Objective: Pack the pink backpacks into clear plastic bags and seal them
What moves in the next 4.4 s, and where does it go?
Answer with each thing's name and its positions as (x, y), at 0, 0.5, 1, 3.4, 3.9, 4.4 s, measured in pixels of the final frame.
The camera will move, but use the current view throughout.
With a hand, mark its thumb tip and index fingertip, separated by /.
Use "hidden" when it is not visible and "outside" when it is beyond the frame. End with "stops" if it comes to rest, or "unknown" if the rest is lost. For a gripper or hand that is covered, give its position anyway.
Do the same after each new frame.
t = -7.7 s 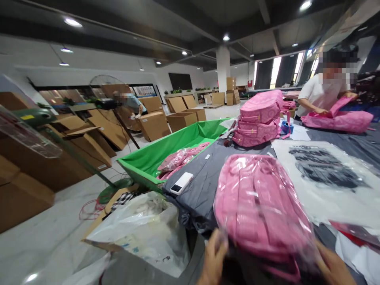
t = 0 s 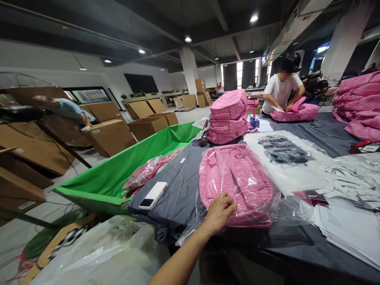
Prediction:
left hand: (235, 206)/(232, 211) (236, 205)/(234, 209) (236, 205)/(235, 209) (214, 208)/(212, 209) (214, 207)/(212, 208) (214, 206)/(210, 210)

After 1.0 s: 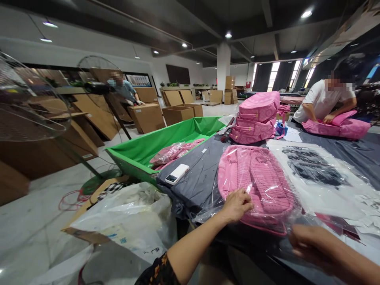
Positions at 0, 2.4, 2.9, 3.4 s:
pink backpack: (256, 182) (258, 186) (254, 186) (248, 182)
clear plastic bag: (256, 190) (260, 192) (256, 191) (248, 188)
left hand: (251, 206)/(250, 209) (229, 201)/(228, 202) (230, 201)/(228, 201) (231, 199)/(225, 202)

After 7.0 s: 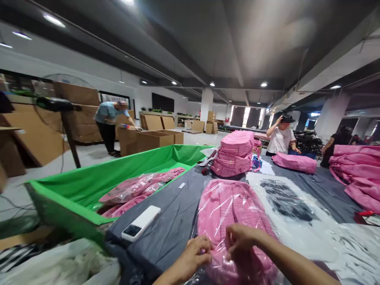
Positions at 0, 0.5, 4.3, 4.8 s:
pink backpack: (235, 230) (242, 226) (133, 176) (133, 176)
clear plastic bag: (236, 232) (244, 232) (133, 174) (133, 174)
pink backpack: (237, 143) (237, 143) hidden (237, 223)
left hand: (211, 259)/(209, 259) (216, 254)/(213, 256) (186, 260)/(184, 252) (205, 192)/(200, 189)
right hand: (229, 255)/(233, 250) (231, 256)/(233, 260) unknown

